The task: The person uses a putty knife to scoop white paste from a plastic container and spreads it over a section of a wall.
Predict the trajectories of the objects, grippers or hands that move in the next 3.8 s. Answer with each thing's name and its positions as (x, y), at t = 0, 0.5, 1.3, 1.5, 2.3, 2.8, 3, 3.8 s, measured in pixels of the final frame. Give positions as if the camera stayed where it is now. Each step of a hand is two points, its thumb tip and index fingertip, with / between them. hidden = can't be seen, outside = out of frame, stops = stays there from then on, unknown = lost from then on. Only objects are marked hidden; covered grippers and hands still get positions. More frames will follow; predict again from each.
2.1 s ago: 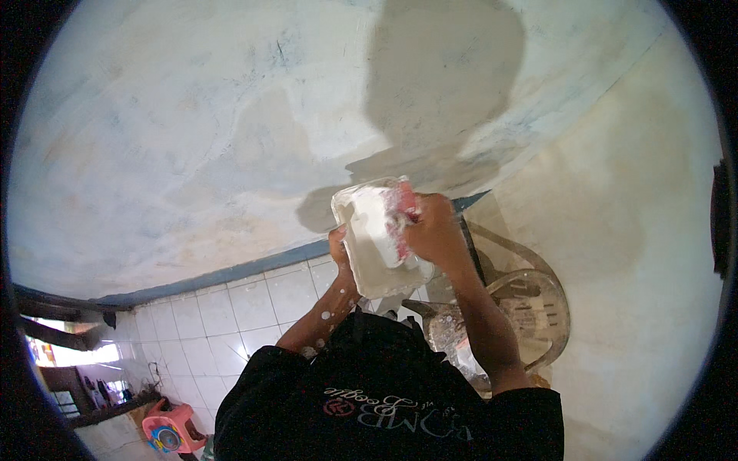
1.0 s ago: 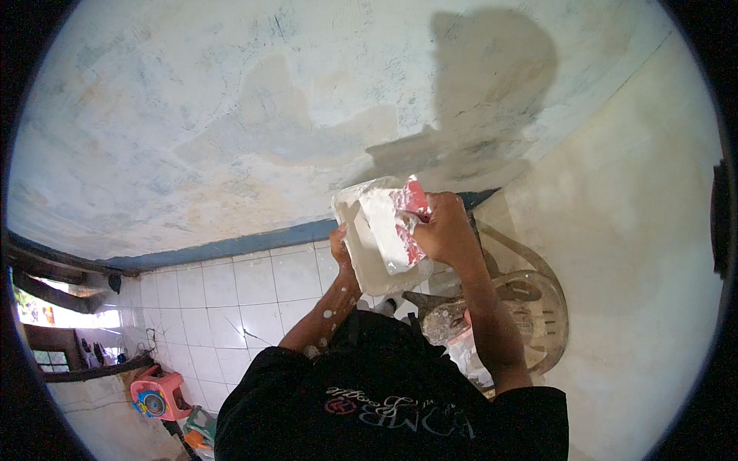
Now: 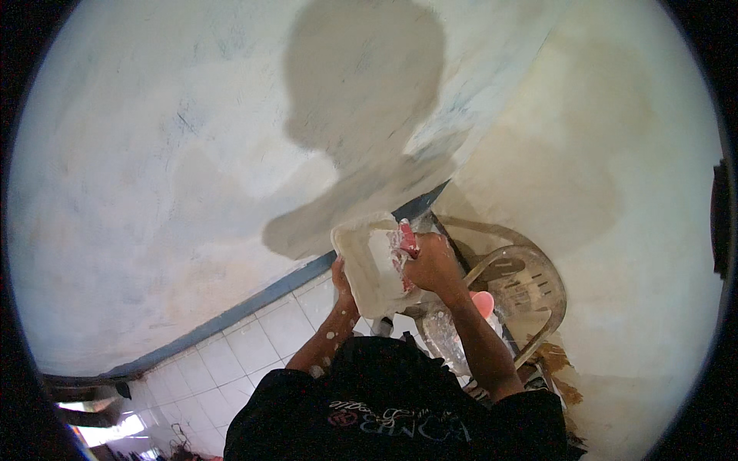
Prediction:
white plastic paste container: (371, 265) (377, 259) (374, 262) (373, 258) (374, 259) (363, 251) (370, 257) (379, 261)
red putty knife: (399, 254) (401, 248) (400, 249) (404, 242) (392, 245) (403, 243) (403, 247) (417, 243)
left hand: (338, 257)/(361, 241) (341, 250)/(367, 233) (340, 254)/(364, 241) (336, 253)/(359, 234) (342, 243)/(362, 228) (322, 238)/(354, 220) (323, 244)/(358, 225) (332, 255)/(366, 230)
right hand: (407, 259)/(412, 247) (412, 251)/(415, 246) (410, 251)/(416, 243) (407, 246)/(413, 237) (393, 250)/(399, 236) (416, 222)/(407, 225) (411, 236)/(405, 237) (425, 245)/(428, 236)

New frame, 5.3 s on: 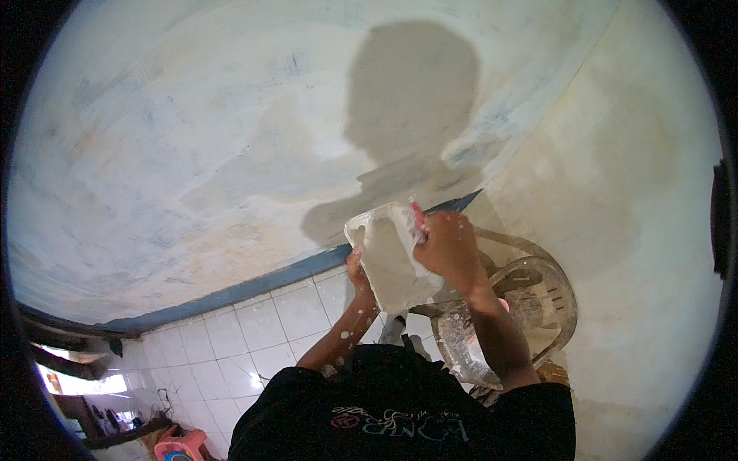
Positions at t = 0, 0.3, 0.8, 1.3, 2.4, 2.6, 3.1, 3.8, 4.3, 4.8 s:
white plastic paste container: (390, 258) (370, 265) (354, 262) (353, 262) (343, 261) (333, 280) (268, 311) (246, 306) (234, 310) (228, 312)
red putty knife: (413, 233) (378, 252) (354, 263) (376, 267) (382, 273) (382, 255) hidden hidden hidden outside
left hand: (356, 249)/(382, 232) (331, 255)/(360, 234) (317, 251)/(347, 239) (316, 244)/(350, 234) (311, 244)/(342, 233) (297, 265)/(326, 252) (235, 295)/(259, 280) (216, 303)/(237, 285) (207, 311)/(227, 293) (202, 312)/(221, 295)
right hand: (423, 240)/(429, 236) (389, 252)/(393, 247) (364, 260)/(361, 252) (381, 263)/(379, 259) (390, 264)/(388, 264) (398, 247)/(389, 239) unknown

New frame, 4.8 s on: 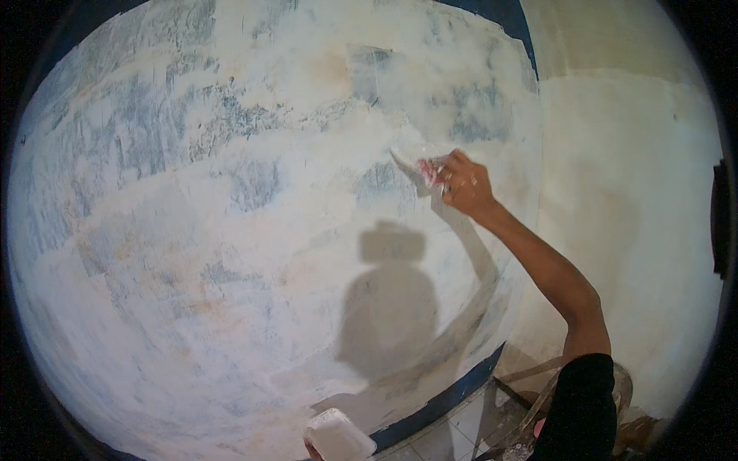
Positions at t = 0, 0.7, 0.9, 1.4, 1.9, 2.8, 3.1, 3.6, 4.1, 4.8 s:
white plastic paste container: (339, 438) (336, 431) (337, 431) (335, 431) (340, 429) (329, 434) (327, 428) (343, 424) (345, 424) (325, 430)
red putty knife: (424, 168) (396, 94) (381, 111) (399, 72) (394, 49) (375, 135) (414, 66) (436, 118) (435, 174) (391, 165)
left hand: (310, 440)/(330, 425) (312, 440)/(329, 427) (311, 439)/(327, 426) (311, 439)/(328, 427) (312, 436)/(326, 425) (341, 420)/(322, 411) (347, 412)/(329, 408) (343, 414)/(327, 411) (344, 415)/(329, 413) (326, 425)/(316, 426)
right hand: (446, 179)/(443, 168) (415, 125)/(409, 110) (396, 138)/(392, 130) (415, 100)/(414, 89) (411, 80)/(411, 68) (392, 152)/(392, 150) (426, 97)/(422, 86) (453, 137)/(450, 127) (449, 183)/(445, 176) (401, 180)/(393, 164)

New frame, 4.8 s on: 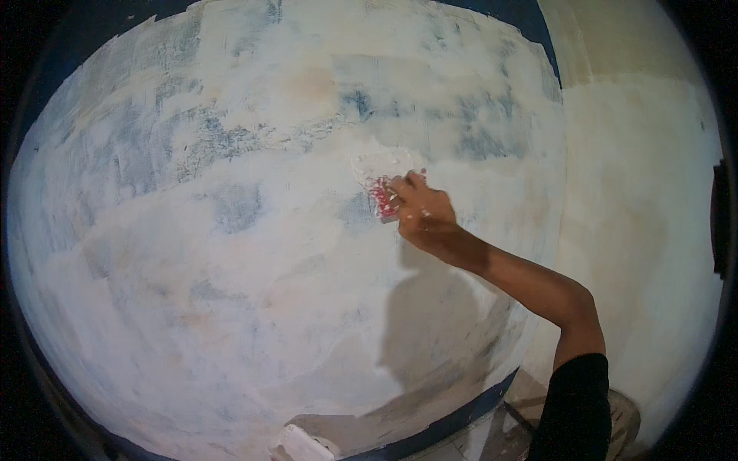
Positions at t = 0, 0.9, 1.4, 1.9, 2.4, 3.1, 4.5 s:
white plastic paste container: (304, 447) (284, 453) (285, 458) (288, 460) (300, 454) (301, 456) (329, 454)
red putty knife: (387, 187) (367, 110) (388, 64) (411, 166) (386, 201) (424, 213) (409, 205)
left hand: (307, 443)/(297, 442) (312, 439)/(301, 438) (314, 440)/(303, 438) (313, 442)/(302, 440) (313, 443)/(301, 440) (321, 445)/(308, 442) (338, 445)/(323, 442)
right hand: (398, 204)/(390, 186) (379, 131)/(376, 119) (402, 96)/(402, 81) (424, 188)/(421, 175) (393, 217)/(383, 201) (434, 229)/(422, 214) (417, 219)/(403, 198)

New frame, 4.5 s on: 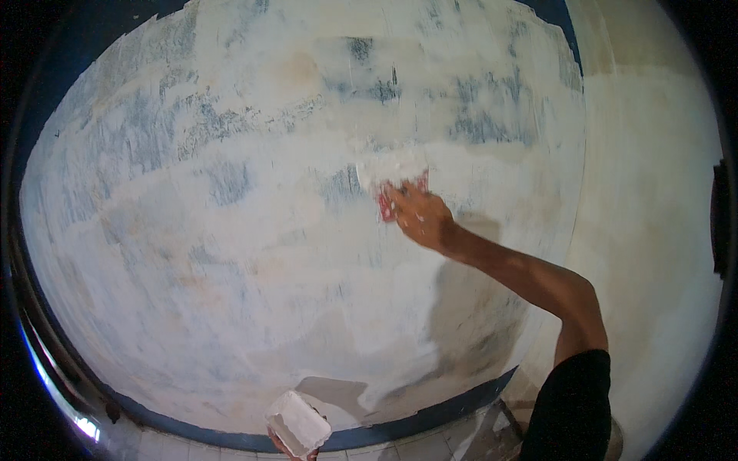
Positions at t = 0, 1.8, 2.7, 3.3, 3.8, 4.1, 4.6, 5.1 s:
white plastic paste container: (299, 423) (304, 421) (363, 388) (365, 389) (368, 390) (364, 387) (366, 387) (352, 372)
red putty knife: (394, 187) (381, 274) (369, 377) (371, 384) (372, 382) (377, 388) (382, 384) (386, 393)
left hand: (308, 416)/(295, 410) (283, 430)/(301, 410) (328, 386)/(355, 371) (329, 386)/(358, 370) (330, 386)/(358, 371) (330, 383)/(356, 368) (330, 383)/(355, 367) (321, 372)/(341, 358)
right hand: (402, 201)/(388, 179) (398, 293)/(385, 283) (374, 369)/(373, 358) (377, 374)/(368, 369) (372, 374)/(373, 366) (381, 379)/(379, 377) (387, 369)/(387, 368) (395, 382)/(387, 383)

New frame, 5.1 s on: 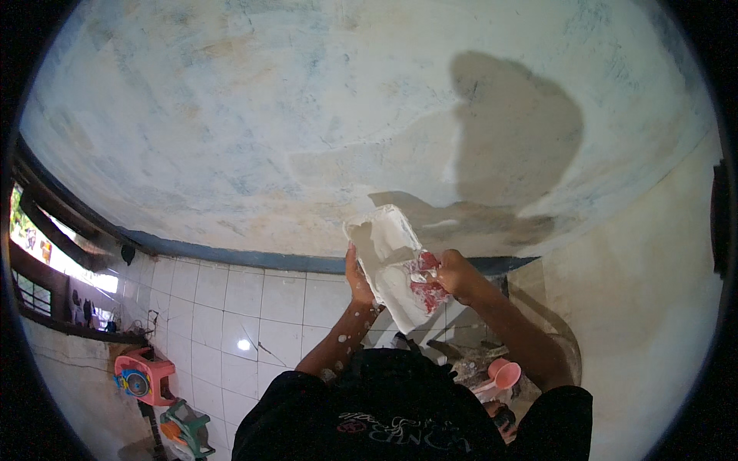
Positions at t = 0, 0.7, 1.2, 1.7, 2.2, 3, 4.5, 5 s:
white plastic paste container: (385, 251) (318, 294) (334, 283) (323, 288) (324, 281) (319, 279) (330, 281) (320, 291)
red putty knife: (414, 288) (615, 11) outside hidden hidden outside outside (559, 6)
left hand: (349, 244)/(376, 227) (281, 284)/(307, 266) (306, 271)/(328, 259) (295, 275)/(320, 262) (292, 274)/(317, 261) (292, 273)/(317, 258) (297, 283)/(319, 262) (288, 293)/(310, 270)
right hand: (428, 279)/(419, 275) (645, 29)/(627, 12) outside unknown

